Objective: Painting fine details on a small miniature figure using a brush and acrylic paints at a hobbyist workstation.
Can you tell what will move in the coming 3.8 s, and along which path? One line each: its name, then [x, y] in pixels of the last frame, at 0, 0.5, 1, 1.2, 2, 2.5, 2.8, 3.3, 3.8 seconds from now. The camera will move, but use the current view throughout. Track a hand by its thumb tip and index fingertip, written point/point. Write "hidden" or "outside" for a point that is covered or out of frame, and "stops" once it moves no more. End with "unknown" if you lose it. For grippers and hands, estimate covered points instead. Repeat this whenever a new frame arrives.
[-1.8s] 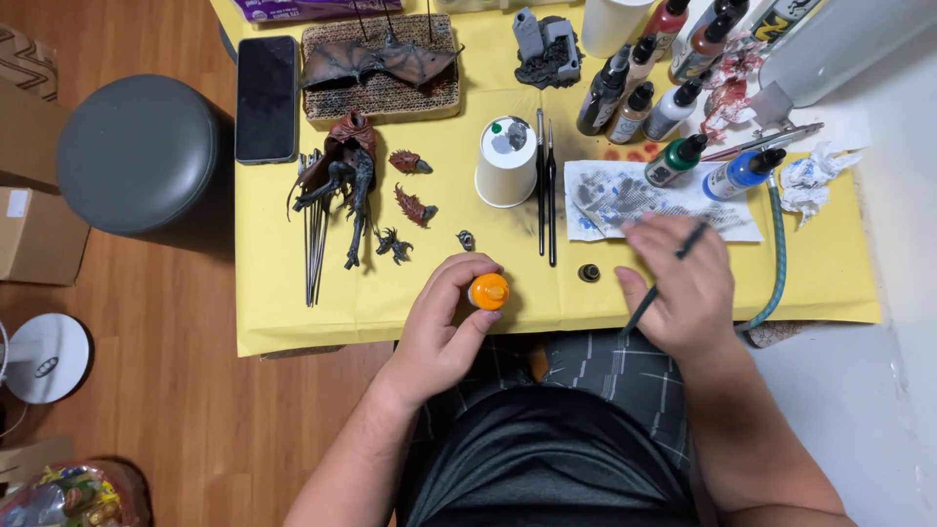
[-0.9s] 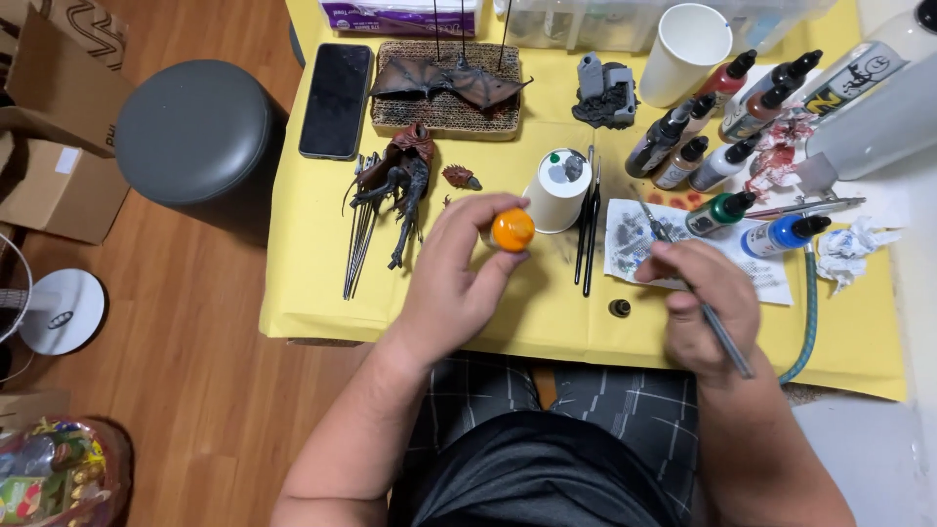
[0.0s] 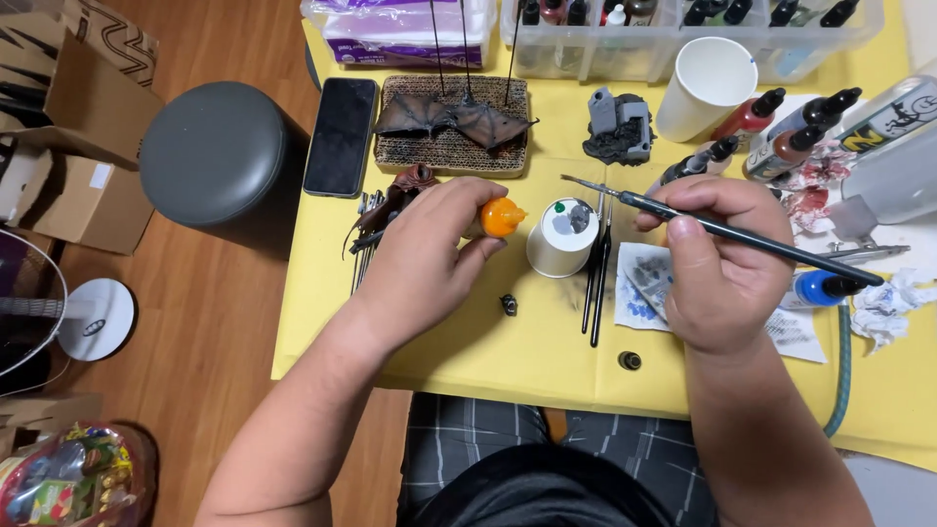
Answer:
orange paint bottle: [499, 218] [506, 208] [490, 204] [484, 212] [494, 356] [470, 366] [520, 353] [463, 323] [495, 188]
long dark-handled paintbrush: [725, 231] [765, 251] [702, 94] [681, 99] [832, 351] [747, 379] [794, 366] [866, 379] [914, 364]
paper cup palette with red, grey and black paint: [706, 88] [706, 88] [684, 89] [675, 91] [679, 271] [547, 336] [558, 329] stops
left hand: [492, 243]/[499, 196] [497, 229]/[509, 186] [491, 229]/[496, 186] [486, 237]/[490, 190] [588, 397]/[531, 342] [543, 384]/[499, 357] [556, 370]/[535, 338] [496, 336]/[486, 310] [508, 212]/[507, 171]
right hand: [678, 216]/[681, 203] [716, 227]/[718, 219] [692, 83]/[707, 66] [737, 97]/[697, 82] [744, 309]/[794, 305] [686, 326]/[715, 334] [741, 315]/[772, 306] [820, 341]/[848, 347] [862, 334]/[897, 338]

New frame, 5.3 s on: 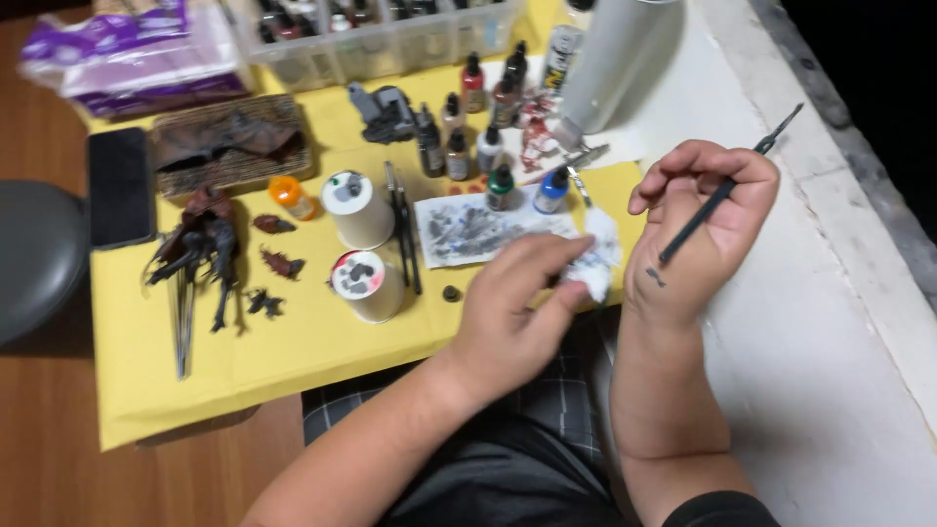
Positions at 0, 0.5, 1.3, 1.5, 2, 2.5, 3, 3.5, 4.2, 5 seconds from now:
orange paint bottle: [290, 196] [290, 196] [290, 196] [290, 196] [290, 196] [290, 196] [290, 196] [290, 196] [290, 196] [253, 185]
long dark-handled paintbrush: [729, 184] [632, 185] [642, 180] [636, 189] [629, 201] [641, 205] [685, 251] [675, 272] [506, 192] [468, 147]
crumpled white tissue: [593, 259] [561, 282] [535, 306] [523, 286] [528, 292] [536, 300] [503, 277] [466, 244] [416, 200] [416, 200]
left hand: [579, 280]/[586, 243] [571, 285]/[571, 285] [536, 293]/[547, 284] [526, 274]/[540, 265] [526, 278]/[546, 272] [535, 294]/[562, 285] [496, 293]/[506, 268] [478, 228]/[482, 215] [283, 253]/[249, 230] [264, 205]/[239, 181]
right hand: [674, 196]/[711, 171] [583, 186]/[622, 171] [588, 167]/[630, 175] [578, 176]/[612, 190] [576, 187]/[616, 197] [581, 187]/[619, 207] [632, 222]/[668, 246] [697, 296]/[671, 244] [484, 184]/[494, 176] [456, 143]/[459, 133]

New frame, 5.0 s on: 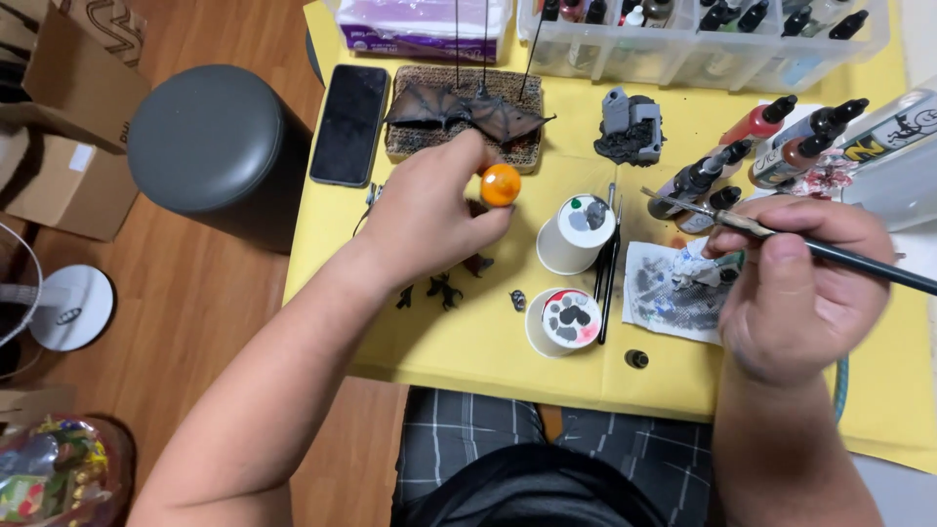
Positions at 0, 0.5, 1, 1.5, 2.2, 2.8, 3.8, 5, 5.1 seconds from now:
orange paint bottle: [499, 186] [504, 263] [544, 287] [529, 274] [532, 274] [529, 267] [537, 198] stops
long dark-handled paintbrush: [798, 243] [728, 260] [735, 273] [732, 272] [729, 278] [734, 270] [726, 253] [698, 240] [698, 239]
left hand: [500, 209]/[484, 176] [495, 274]/[511, 239] [520, 266]/[549, 254] [524, 264]/[544, 263] [536, 263]/[548, 267] [527, 261]/[550, 260] [536, 214]/[532, 191] [520, 321]/[510, 278] [521, 319]/[511, 275]
right hand: [786, 235]/[786, 219] [749, 244]/[727, 250] [709, 265]/[697, 262] [706, 262]/[693, 272] [654, 290]/[651, 290] [663, 279]/[665, 280] [672, 265]/[656, 271] [640, 257]/[637, 271] [638, 256]/[637, 270]

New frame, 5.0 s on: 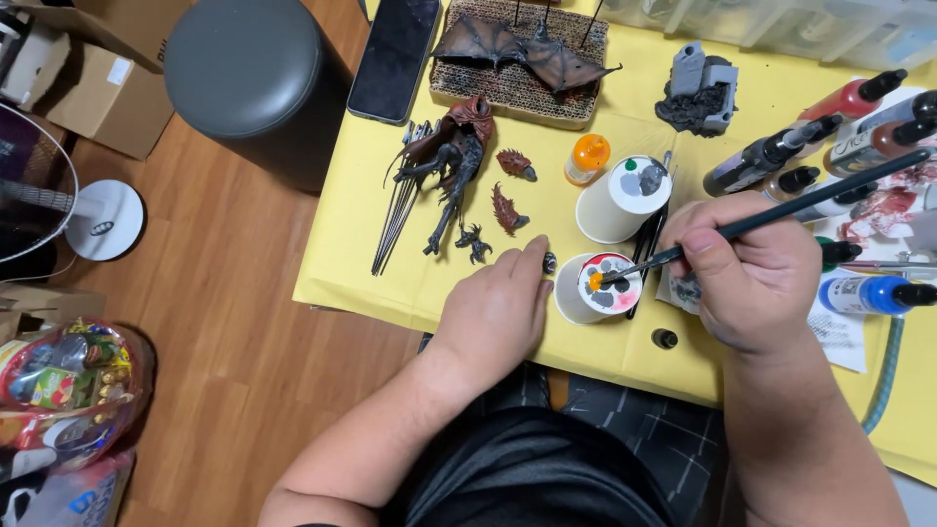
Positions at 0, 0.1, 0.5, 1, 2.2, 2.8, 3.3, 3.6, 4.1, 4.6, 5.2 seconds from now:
long dark-handled paintbrush: [764, 218] [765, 217] [773, 217] [798, 234] [686, 390] [654, 378] [655, 376] [728, 386] [764, 401] [771, 395] [676, 407]
small dark miniature head: [549, 262] [549, 262] [547, 261] [532, 277] [520, 267] [519, 268] [519, 268] [519, 267] [530, 331] [547, 341] [523, 287]
left hand: [546, 285]/[541, 239] [547, 284]/[542, 237] [545, 275]/[536, 262] [544, 290]/[533, 265] [542, 274]/[528, 256] [541, 276]/[528, 255] [539, 275]/[528, 255] [539, 276]/[525, 255] [550, 336]/[539, 322] [566, 335]/[571, 327] [547, 288]/[535, 269]
right hand: [694, 229]/[686, 245] [692, 228]/[686, 244] [716, 221]/[704, 235] [777, 230]/[787, 215] [641, 357]/[661, 341] [602, 341]/[620, 326] [600, 336]/[617, 324] [676, 345]/[685, 339] [684, 344]/[693, 339] [674, 327]/[687, 327] [620, 376]/[641, 361]

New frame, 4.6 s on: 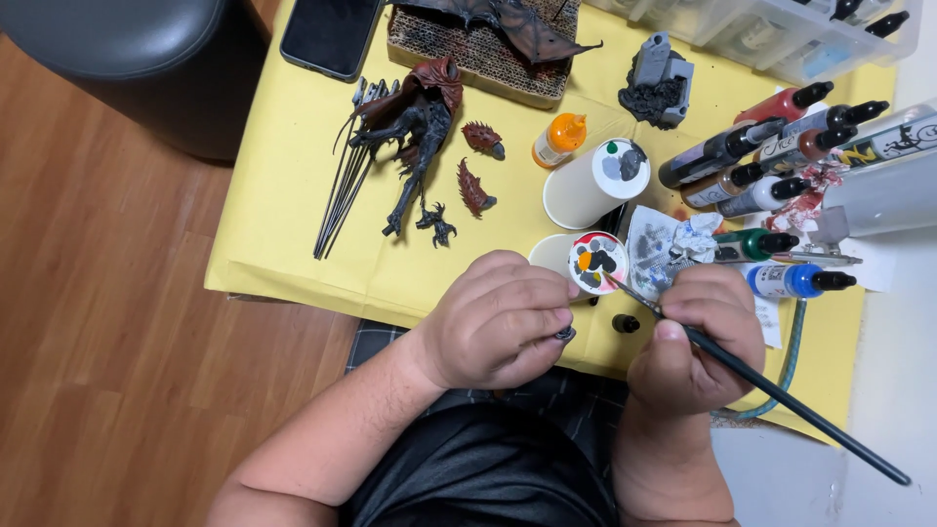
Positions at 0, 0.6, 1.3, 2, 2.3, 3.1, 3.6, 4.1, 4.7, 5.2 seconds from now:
long dark-handled paintbrush: [754, 378] [670, 394] [654, 389] [652, 390] [648, 391] [644, 390] stops
small dark miniature head: [564, 334] [532, 273] stops
left hand: [566, 326]/[574, 318] [539, 276]/[529, 255] [536, 275]/[532, 255] [537, 278]/[531, 259] [536, 277]/[531, 258] [536, 274]/[531, 255] stops
right hand: [663, 315]/[669, 314] [614, 366]/[629, 350] [582, 350]/[599, 333] [582, 349]/[597, 336] [583, 352]/[598, 337] [578, 347]/[593, 335] stops

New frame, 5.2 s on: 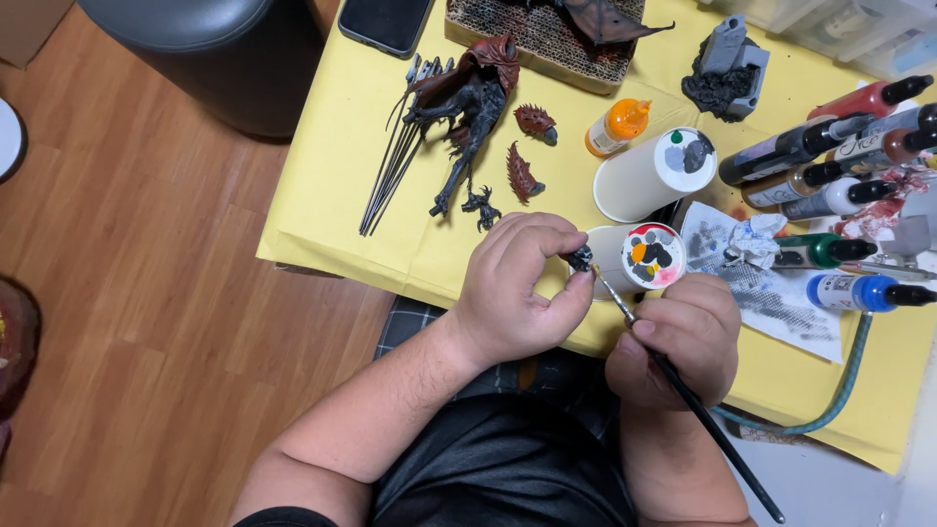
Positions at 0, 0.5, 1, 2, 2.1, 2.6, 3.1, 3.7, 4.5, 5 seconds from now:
long dark-handled paintbrush: [687, 392] [685, 393] [683, 393] [667, 397] [670, 395] [660, 394] [641, 391] [636, 391] [637, 389] [651, 393]
small dark miniature head: [580, 258] [580, 259] [579, 258] [562, 238] stops
left hand: [584, 262]/[579, 238] [582, 261]/[580, 240] [582, 263]/[581, 239] [572, 261]/[564, 221] stops
right hand: [621, 341]/[637, 328] [622, 340]/[637, 326] [617, 340]/[633, 326] [618, 342]/[634, 334] [616, 336]/[632, 328] [595, 318]/[610, 321] [584, 317]/[598, 320] [585, 313]/[597, 315] [584, 316]/[597, 318] [593, 319]/[606, 321]

